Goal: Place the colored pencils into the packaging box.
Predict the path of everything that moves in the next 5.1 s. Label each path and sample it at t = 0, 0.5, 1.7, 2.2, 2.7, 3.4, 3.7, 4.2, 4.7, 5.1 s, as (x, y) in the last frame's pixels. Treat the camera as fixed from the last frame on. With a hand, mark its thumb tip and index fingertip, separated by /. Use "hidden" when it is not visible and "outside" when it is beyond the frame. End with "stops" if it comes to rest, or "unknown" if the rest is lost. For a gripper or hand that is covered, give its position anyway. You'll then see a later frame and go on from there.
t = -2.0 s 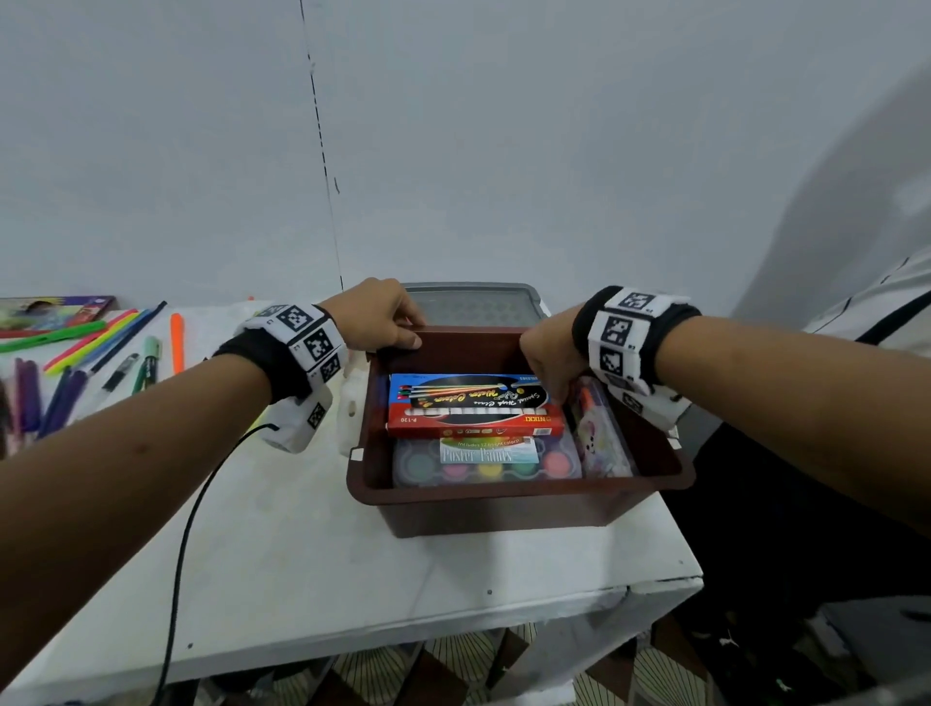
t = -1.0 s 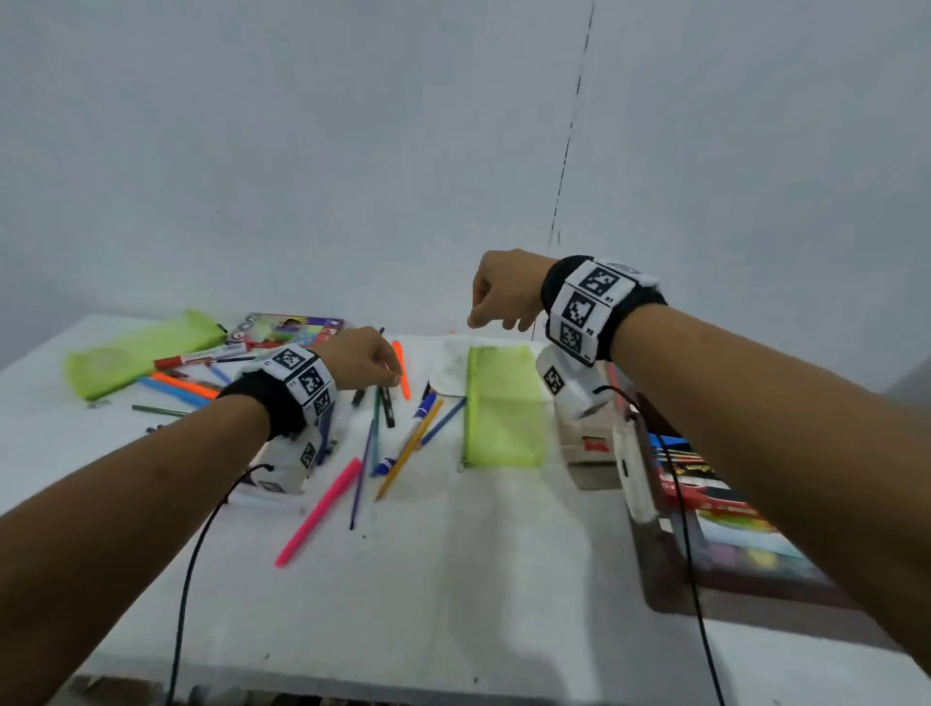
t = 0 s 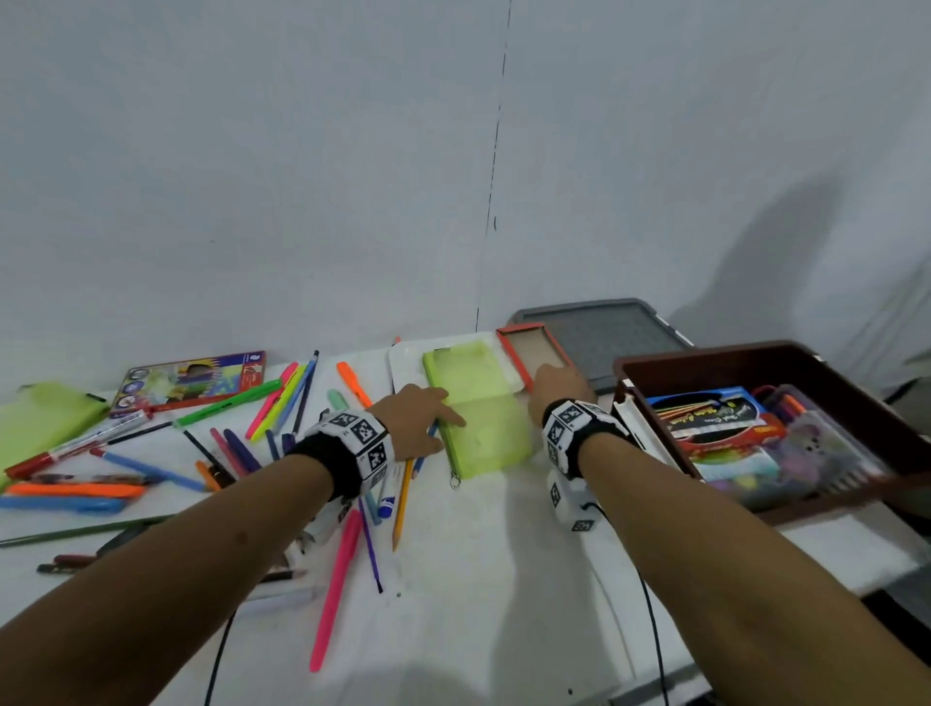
red cardboard pencil box: (534, 354) (533, 336) (433, 492) (465, 593) (438, 614) (442, 621) stops
yellow pencil: (403, 499) (403, 499) (403, 499) (403, 499) (403, 499) (404, 466) (429, 464) (433, 454) (390, 452) (378, 462)
left hand: (440, 441)/(465, 415) (441, 430)/(452, 412) (386, 491)/(398, 486) (419, 593)/(422, 551) (405, 704)/(397, 605) (282, 485)/(298, 485) (332, 449)/(367, 454) (329, 438)/(345, 445) (294, 456)/(304, 439) (266, 434)/(286, 431)
right hand: (543, 395)/(544, 387) (560, 379)/(556, 381) (499, 458)/(493, 461) (529, 588)/(526, 591) (498, 616)/(479, 607) (409, 494)/(421, 496) (450, 488)/(456, 488) (450, 484)/(455, 491) (403, 475)/(411, 485) (399, 488)/(410, 494)

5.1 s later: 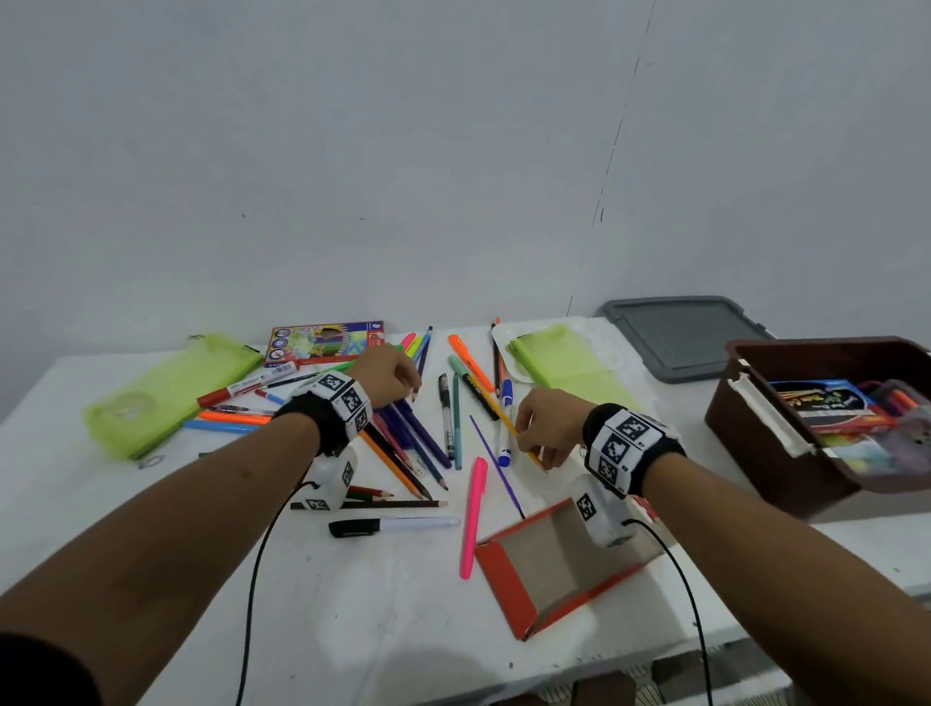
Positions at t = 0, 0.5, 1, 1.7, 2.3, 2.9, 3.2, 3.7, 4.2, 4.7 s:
yellow pencil: (503, 418) (476, 414) (499, 390) (551, 401) (584, 488) (566, 556) (566, 538) (534, 528) (520, 526) (541, 522)
pink pencil: (395, 421) (395, 421) (391, 451) (440, 371) (453, 449) (621, 562) (606, 556) (581, 571) (574, 569) (600, 540)
left hand: (400, 388)/(416, 388) (366, 429)/(379, 423) (373, 420)/(386, 432) (417, 378)/(441, 370) (466, 453)/(473, 444) (556, 541)/(561, 527) (523, 533)/(527, 512) (514, 524)/(523, 512) (507, 531)/(518, 515) (432, 491)/(445, 487)
right hand: (523, 442)/(529, 449) (491, 435)/(500, 438) (519, 415)/(519, 415) (569, 425)/(569, 435) (622, 515)/(615, 517) (633, 549)/(622, 568) (629, 540)/(614, 546) (590, 520)/(584, 519) (562, 521)/(559, 515) (554, 499)/(563, 504)

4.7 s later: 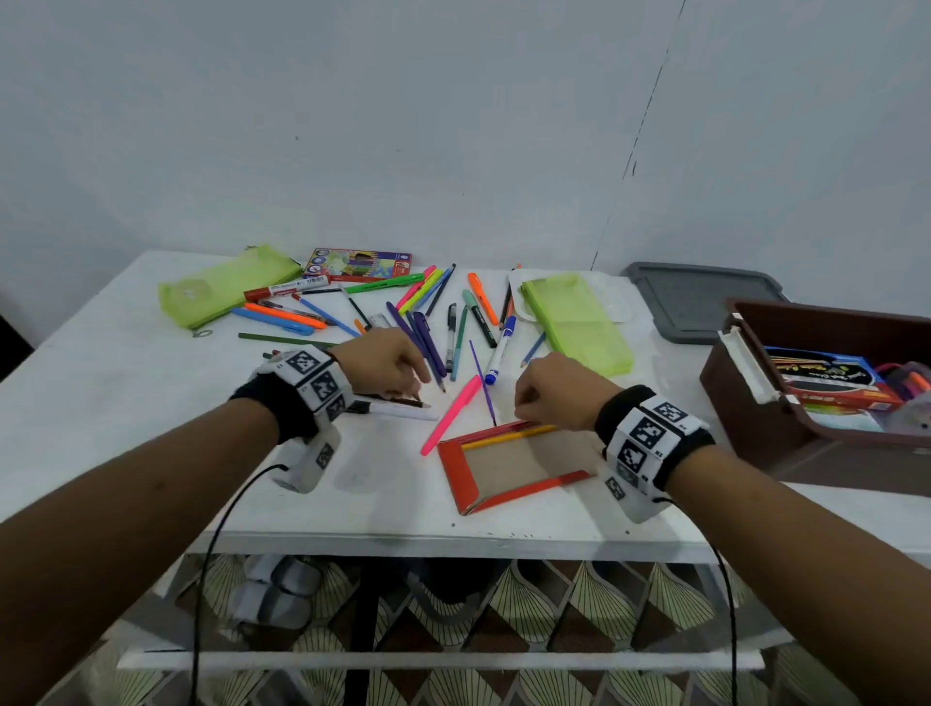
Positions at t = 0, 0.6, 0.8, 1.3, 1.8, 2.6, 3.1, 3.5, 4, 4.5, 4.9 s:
dark green pencil: (318, 370) (318, 370) (318, 370) (314, 374) (408, 381) (518, 440) (522, 440) (511, 440) stops
dark brown pencil: (386, 399) (386, 399) (334, 385) (363, 363) (463, 405) (645, 398) (574, 442) (531, 444) (498, 449) (516, 445) (516, 445)
blue pencil: (534, 348) (534, 348) (534, 348) (534, 348) (534, 348) (534, 348) (534, 348) (534, 348) (534, 348) (531, 354) (510, 338)
left hand: (416, 384)/(428, 384) (273, 350)/(291, 355) (288, 354)/(300, 357) (307, 374)/(315, 371) (410, 385)/(416, 389) (517, 444)/(518, 436) (517, 447)/(516, 434) (503, 447)/(503, 419) (494, 438)/(491, 425) (474, 378)/(471, 387) (466, 345)/(463, 356)
right hand: (521, 409)/(530, 416) (381, 381)/(381, 385) (382, 393)/(384, 395) (393, 365)/(390, 366) (477, 425)/(476, 413) (658, 386)/(643, 401) (585, 427)/(619, 407) (568, 434)/(570, 434) (529, 426)/(531, 425) (541, 347)/(519, 342) (519, 344)/(511, 346)

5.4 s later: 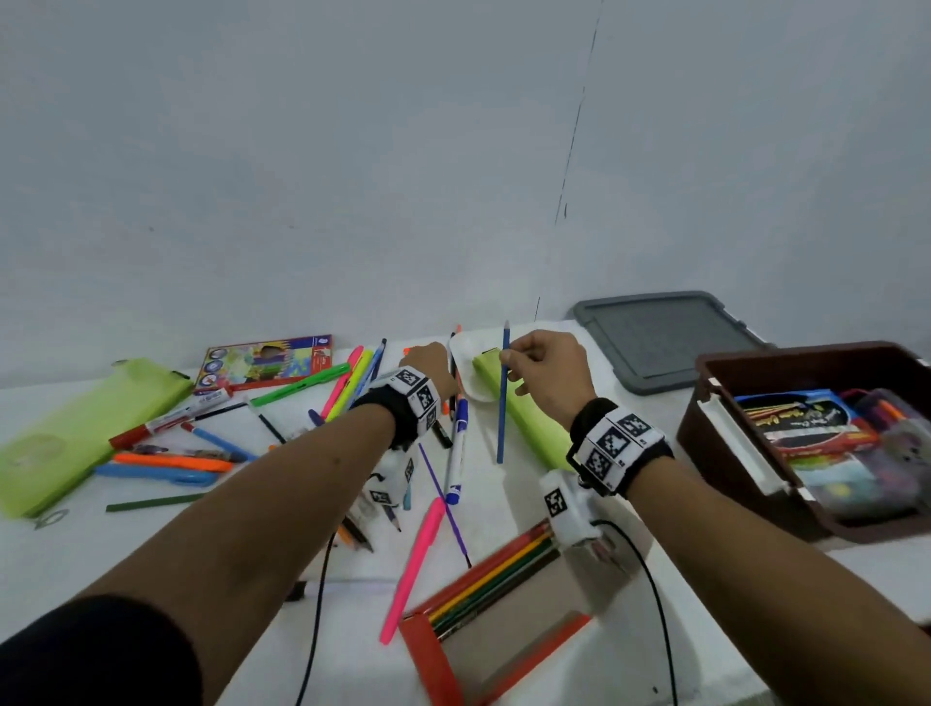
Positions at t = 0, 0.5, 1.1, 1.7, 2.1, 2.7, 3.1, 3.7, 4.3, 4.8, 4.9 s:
blue pencil: (503, 393) (508, 394) (512, 404) (574, 490) (574, 551) (570, 549) (572, 552) (572, 552) (542, 602) (524, 626) (523, 624)
salmon pencil: (455, 357) (436, 357) (419, 373) (499, 439) (538, 545) (505, 598) (493, 619) (496, 601) (495, 618) stops
left hand: (455, 383)/(448, 385) (445, 402)/(431, 388) (420, 374)/(403, 383) (508, 376)/(528, 363) (559, 497)/(575, 476) (539, 574)/(548, 546) (541, 594)/(540, 558) (508, 592)/(496, 542) (506, 584)/(490, 548) (498, 578)/(487, 545) (498, 582)/(489, 544)
right hand: (507, 354)/(508, 358) (507, 353)/(511, 360) (519, 360)/(521, 366) (606, 453)/(597, 459) (608, 513)/(603, 516) (604, 510)/(600, 512) (602, 510)/(595, 510) (603, 513)/(601, 514) (587, 550)/(605, 548) (580, 552)/(581, 536) (583, 554)/(568, 540)

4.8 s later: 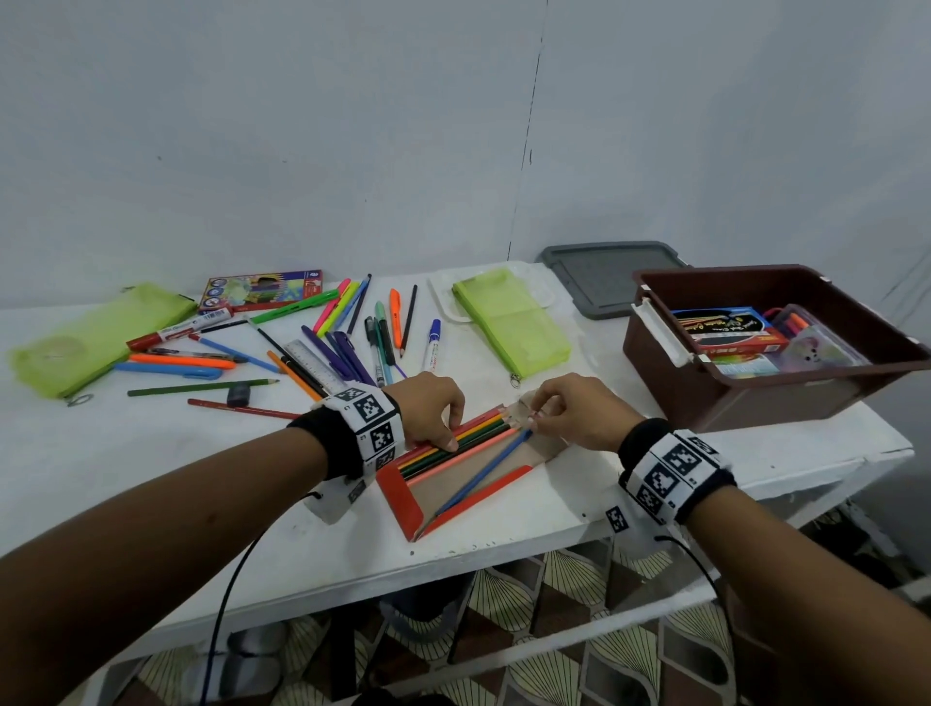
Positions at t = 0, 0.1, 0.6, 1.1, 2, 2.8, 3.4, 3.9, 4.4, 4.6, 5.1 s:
blue pencil: (482, 475) (480, 473) (462, 466) (446, 475) (437, 463) stops
green pencil: (202, 387) (202, 387) (202, 387) (202, 387) (202, 387) (202, 387) (194, 377) (199, 382) (294, 368) (381, 397) (475, 463)
red pencil: (249, 409) (249, 409) (249, 409) (249, 409) (249, 409) (249, 409) (245, 414) (277, 377) (387, 339) (493, 383) (520, 464)
left hand: (461, 443)/(454, 423) (461, 447)/(455, 422) (460, 448)/(455, 423) (461, 447)/(454, 423) (396, 412)/(400, 406) (180, 390)/(201, 395) (182, 382)/(202, 375) (182, 381)/(195, 385) (286, 377)/(291, 375) (373, 405)/(388, 392) (463, 466)/(470, 455)
right hand: (530, 422)/(532, 412) (532, 423)/(521, 416) (513, 441)/(504, 448) (496, 457)/(490, 461) (458, 433)/(455, 433) (254, 390)/(267, 388) (265, 423)/(265, 420) (282, 358)/(254, 361) (389, 330)/(385, 328) (503, 367)/(491, 369) (535, 437)/(526, 438)

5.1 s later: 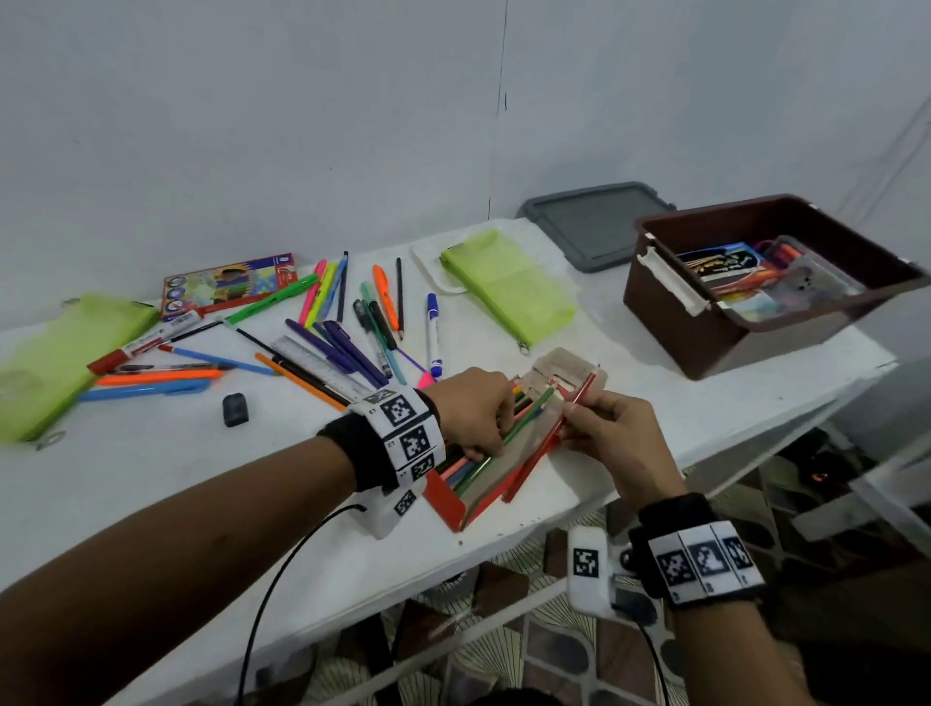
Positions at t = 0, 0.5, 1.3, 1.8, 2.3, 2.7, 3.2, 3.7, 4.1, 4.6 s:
green pencil: (505, 441) (502, 449) (469, 466) stops
red pencil: (550, 435) (549, 423) (500, 476) (482, 481) (484, 479) (479, 480) (418, 467) stops
orange pencil: (301, 383) (301, 383) (301, 383) (301, 383) (301, 383) (301, 383) (301, 383) (329, 383) (328, 382) (323, 313)
left hand: (495, 447)/(500, 434) (481, 455)/(478, 440) (460, 448)/(454, 415) (459, 445)/(454, 414) (463, 453)/(454, 415) (463, 447)/(455, 412) (287, 388)/(291, 390) (177, 384)/(178, 377) (153, 392)/(174, 383) (200, 354)/(218, 360)
right hand: (564, 407)/(554, 409) (560, 393)/(585, 356) (518, 441)/(506, 451) (495, 447)/(499, 453) (503, 448)/(510, 450) (491, 447)/(494, 448) (362, 380)/(376, 387) (293, 383)/(302, 373) (286, 379)/(288, 365) (286, 291)/(279, 284)

